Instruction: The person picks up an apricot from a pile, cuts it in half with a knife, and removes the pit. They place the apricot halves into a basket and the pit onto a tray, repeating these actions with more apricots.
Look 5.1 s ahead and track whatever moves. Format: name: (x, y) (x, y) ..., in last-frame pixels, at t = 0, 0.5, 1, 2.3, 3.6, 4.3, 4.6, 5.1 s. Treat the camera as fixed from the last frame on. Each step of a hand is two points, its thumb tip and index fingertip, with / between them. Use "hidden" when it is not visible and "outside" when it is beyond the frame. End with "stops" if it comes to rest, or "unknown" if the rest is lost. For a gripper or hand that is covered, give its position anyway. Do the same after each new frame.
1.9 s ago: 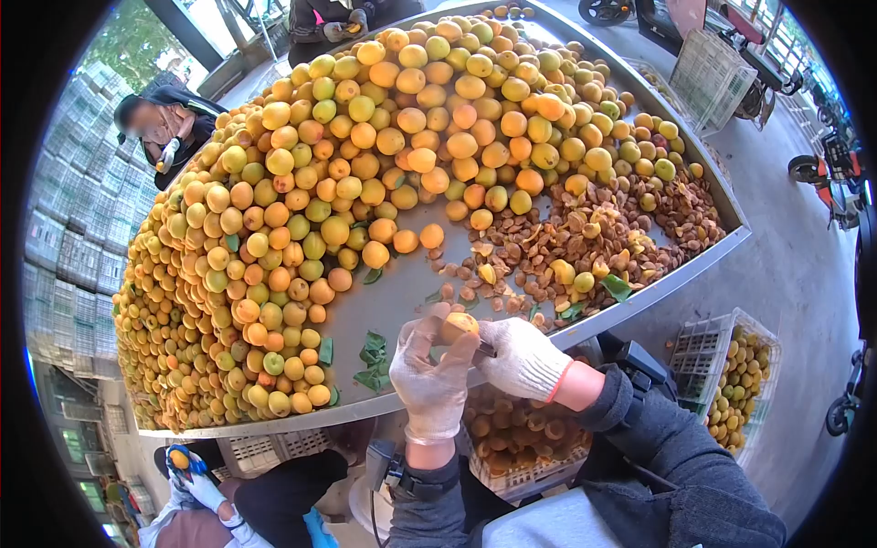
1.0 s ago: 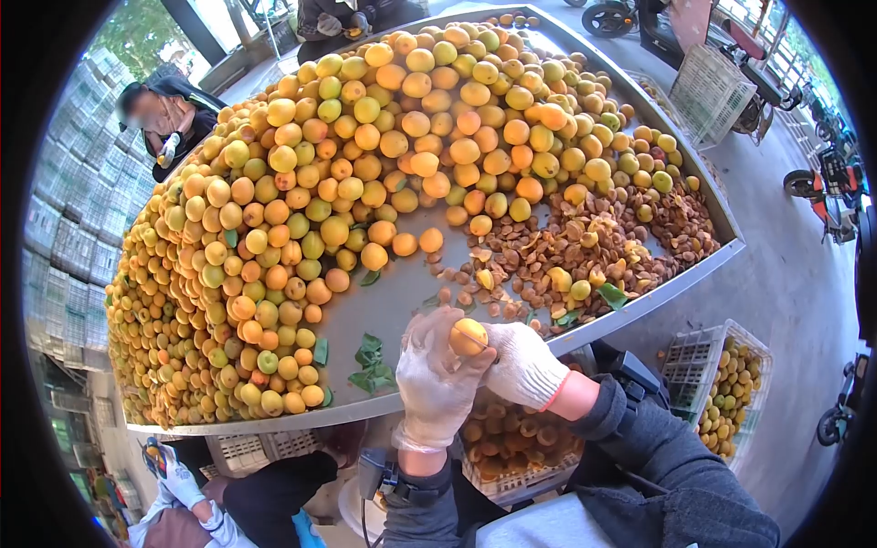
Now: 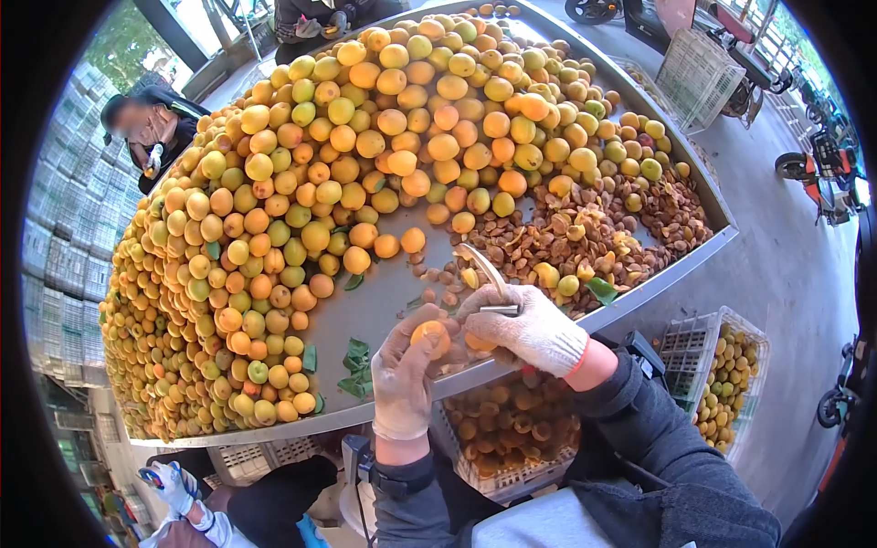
curved knife with red handle: (502, 299) (580, 253) (546, 238) (536, 256) (524, 260) (488, 320) (476, 346) (465, 365)
yellow-orange apricot: (432, 338) (465, 340) hidden (458, 312) hidden hidden hidden hidden
yellow-orange apricot: (356, 260) (356, 260) (356, 260) (356, 260) (372, 262) (431, 329) (406, 332) (421, 338)
left hand: (423, 330)/(431, 308) (445, 313)/(470, 311) (459, 303)/(475, 302) (466, 310)/(462, 295) (380, 274)/(363, 254) (416, 350)/(422, 306) (390, 339)/(403, 306) (409, 348)/(412, 314)
right hand: (471, 325)/(466, 327) (539, 243)/(539, 220) (498, 239)/(496, 222) (507, 250)/(510, 244) (497, 276)/(494, 270) (464, 345)/(457, 335) (457, 361)/(452, 351) (453, 373)/(442, 347)

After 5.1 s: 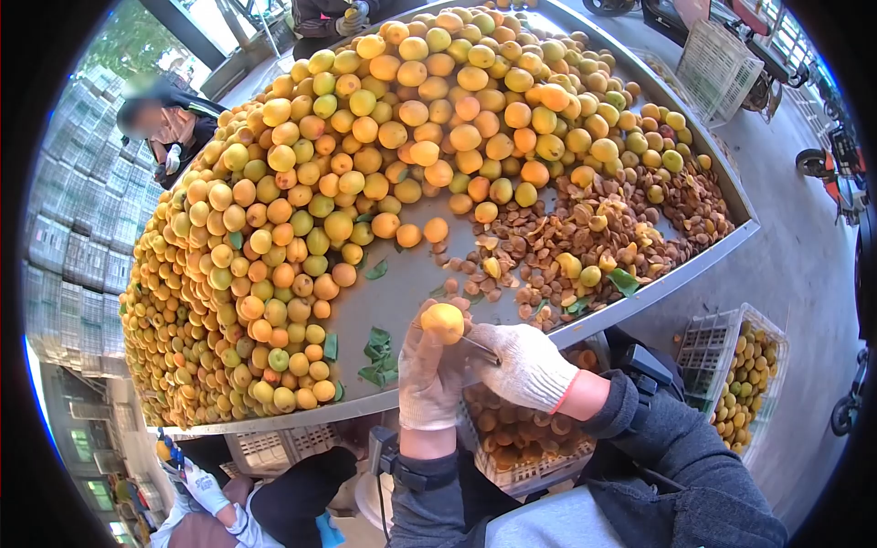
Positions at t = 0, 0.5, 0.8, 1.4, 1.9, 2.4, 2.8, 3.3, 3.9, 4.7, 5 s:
curved knife with red handle: (485, 353) (490, 350) (496, 350) (494, 346) (490, 347) (487, 344) (481, 342) (503, 308) (498, 305) (594, 261) (557, 271)
yellow-orange apricot: (441, 325) (461, 335) (464, 337) (458, 332) (454, 336) (449, 340) (433, 333) (465, 315) (441, 334) (502, 326) (496, 317)
left hand: (430, 335)/(433, 302) (471, 345)/(459, 310) (494, 350)/(463, 309) (478, 351)/(460, 305) (484, 348)/(460, 310) (480, 350)/(459, 312) (448, 335)/(443, 301) (481, 332)/(459, 294) (434, 327)/(434, 300) (486, 310)/(499, 305) (481, 303)/(497, 301)
right hand: (473, 361)/(462, 335) (481, 351)/(470, 334) (480, 357)/(469, 334) (474, 352)/(468, 331) (471, 355)/(466, 337) (475, 354)/(466, 338) (474, 358)/(469, 349) (473, 339)/(471, 293) (471, 338)/(466, 320) (542, 253)/(540, 231) (510, 266)/(495, 250)

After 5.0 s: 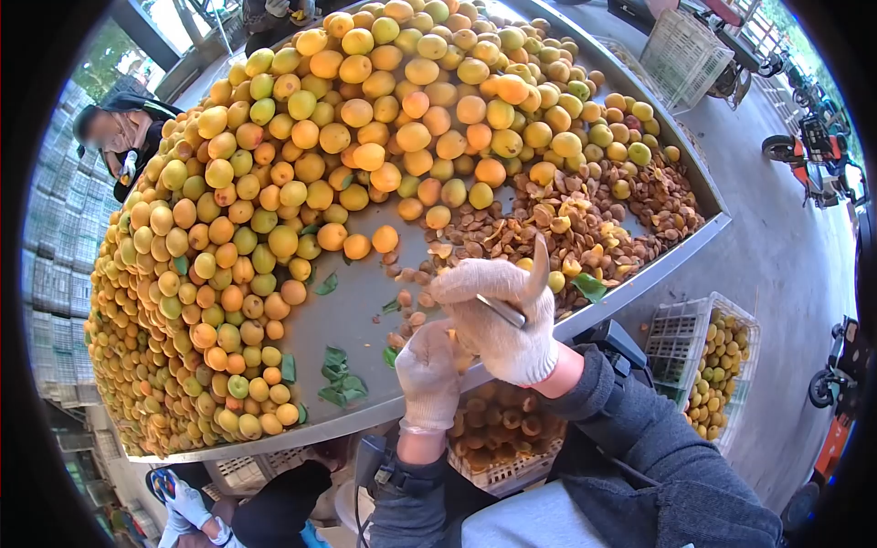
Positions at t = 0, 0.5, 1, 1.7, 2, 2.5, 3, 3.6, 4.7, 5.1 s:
curved knife with red handle: (518, 301) (489, 244) (485, 253) (420, 308) (428, 318) (509, 260) (530, 247) (456, 343) (443, 368) (449, 369)
yellow-orange apricot: (454, 340) (430, 346) (433, 339) (406, 315) (403, 323) hidden hidden hidden hidden hidden
orange apricot: (385, 238) (385, 238) (385, 238) (385, 238) (385, 238) (385, 238) (402, 246) (391, 340) (409, 359) (424, 362)
left hand: (437, 323)/(453, 319) (404, 310)/(431, 319) (404, 306)/(431, 309) (402, 322)/(397, 300) (403, 333)/(395, 309) (454, 372)/(454, 334) (403, 249)/(392, 233) (384, 352)/(383, 306) (409, 360)/(402, 330) (447, 373)/(417, 340)
right hand: (463, 297)/(445, 281) (459, 239)/(455, 217) (462, 234)/(461, 219) (429, 312)/(427, 300) (419, 326)/(426, 312) (476, 273)/(478, 266) (502, 265)/(494, 250) (440, 361)/(430, 348) (435, 383)/(427, 364) (432, 381)/(421, 360)

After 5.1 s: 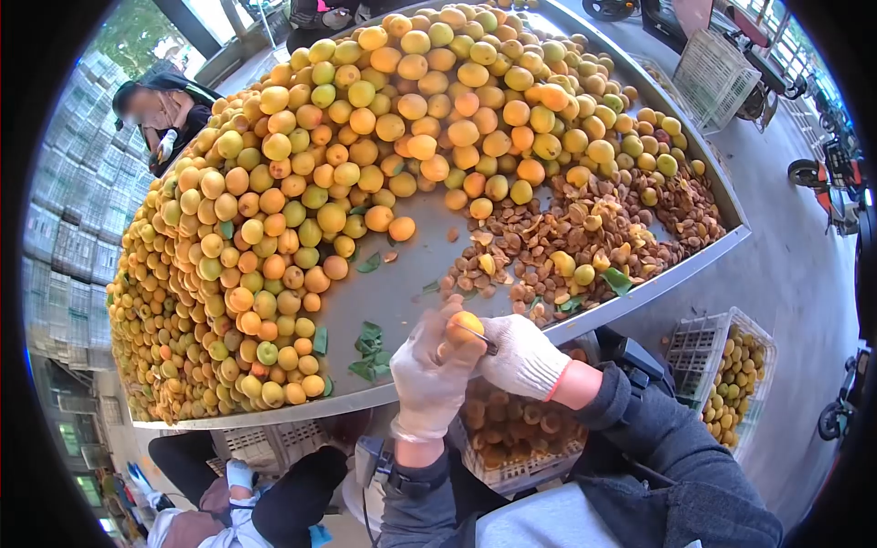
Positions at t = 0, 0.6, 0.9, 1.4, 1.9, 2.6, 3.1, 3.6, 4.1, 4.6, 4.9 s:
curved knife with red handle: (485, 342) (494, 341) (488, 344) (485, 343) (494, 323) (593, 261) (531, 241) (605, 219) (644, 211) (618, 211) (515, 276)
orange apricot: (465, 329) (474, 330) (466, 327) (463, 322) (442, 311) (498, 314) (477, 322) (457, 297) (551, 370) hidden hidden
orange apricot: (401, 229) (401, 229) (401, 229) (401, 229) (401, 229) (401, 229) (401, 229) (401, 229) (401, 229) (430, 238) (424, 281)
left hand: (486, 339)/(459, 310) (493, 343)/(467, 305) (483, 333)/(464, 300) (478, 339)/(453, 297) (451, 325)/(443, 288) (471, 301)/(497, 297) (450, 290)/(486, 291) (468, 286)/(459, 273) (559, 359)/(551, 330) (440, 239)/(430, 232) (401, 289)/(415, 261)
right hand: (468, 352)/(459, 332) (478, 361)/(465, 340) (479, 348)/(465, 331) (472, 353)/(459, 334) (482, 349)/(472, 345) (540, 250)/(535, 232) (513, 220)/(510, 210) (590, 189)/(586, 176) (644, 174)/(642, 161) (603, 186)/(593, 176) (491, 302)/(480, 301)

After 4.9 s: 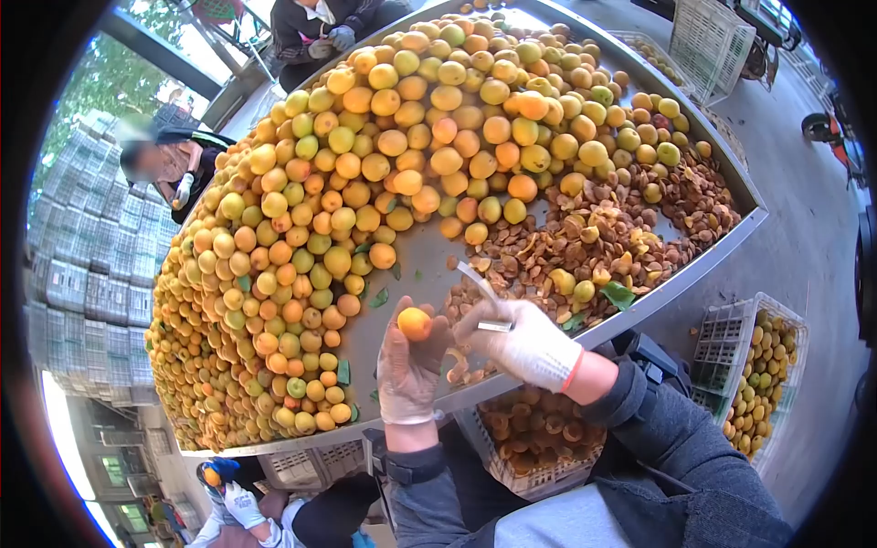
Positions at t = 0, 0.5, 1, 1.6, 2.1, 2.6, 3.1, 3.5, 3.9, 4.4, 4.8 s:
curved knife with red handle: (495, 314) (470, 374) (483, 379) (483, 379) (487, 371) (478, 375) (486, 351) (507, 361) (562, 295) (523, 272) (549, 252)
orange apricot: (414, 323) (430, 359) (453, 368) (463, 373) (462, 366) (456, 372) (463, 356) (434, 356) (479, 359) (469, 346) (417, 328)
left hand: (392, 334)/(405, 304) (416, 374)/(418, 333) (459, 383)/(454, 340) (495, 381)/(456, 345) (492, 378)/(454, 341) (481, 386)/(451, 341) (485, 361)/(452, 322) (405, 350)/(433, 327) (454, 339)/(489, 331) (448, 324)/(480, 313) (442, 320)/(418, 301)
right hand: (471, 342)/(463, 342) (460, 392)/(454, 375) (480, 388)/(473, 370) (470, 390)/(460, 371) (470, 388)/(460, 371) (466, 396)/(462, 388) (465, 360)/(468, 324) (502, 371)/(490, 362) (514, 287)/(509, 267) (501, 248)/(499, 236) (528, 223)/(525, 209)

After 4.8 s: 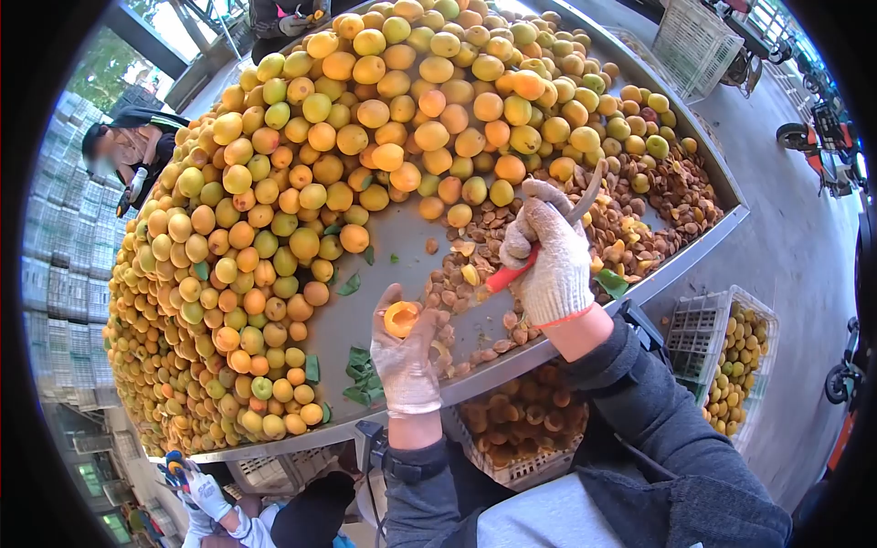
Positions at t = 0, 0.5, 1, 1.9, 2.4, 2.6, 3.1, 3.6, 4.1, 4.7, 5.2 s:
curved knife with red handle: (555, 236) (592, 217) (571, 222) (463, 379) (478, 377) (473, 364) (492, 375) (495, 317) (539, 293) (582, 291) (510, 265)
large orange apricot: (354, 238) (354, 238) (385, 241) (427, 366) (457, 372) (456, 371) (412, 354) (470, 336) (428, 358) (485, 344) (445, 330)
left hand: (430, 310)/(401, 288) (451, 332)/(433, 300) (395, 249)/(371, 223) (411, 367)/(428, 340) (481, 388)/(448, 352) (488, 374)/(449, 345) (439, 367)/(407, 330) (465, 350)/(450, 317) (392, 350)/(429, 319) (458, 321)/(481, 315) (423, 308)/(452, 292)
right hand: (533, 203)/(531, 189) (569, 194)/(559, 178) (537, 219)/(524, 206) (462, 391)/(448, 374) (466, 389)/(457, 371) (464, 388)/(457, 378) (475, 382)/(461, 376) (461, 349)/(461, 326) (505, 315)/(493, 309) (519, 286)/(511, 265) (501, 222)/(499, 207)

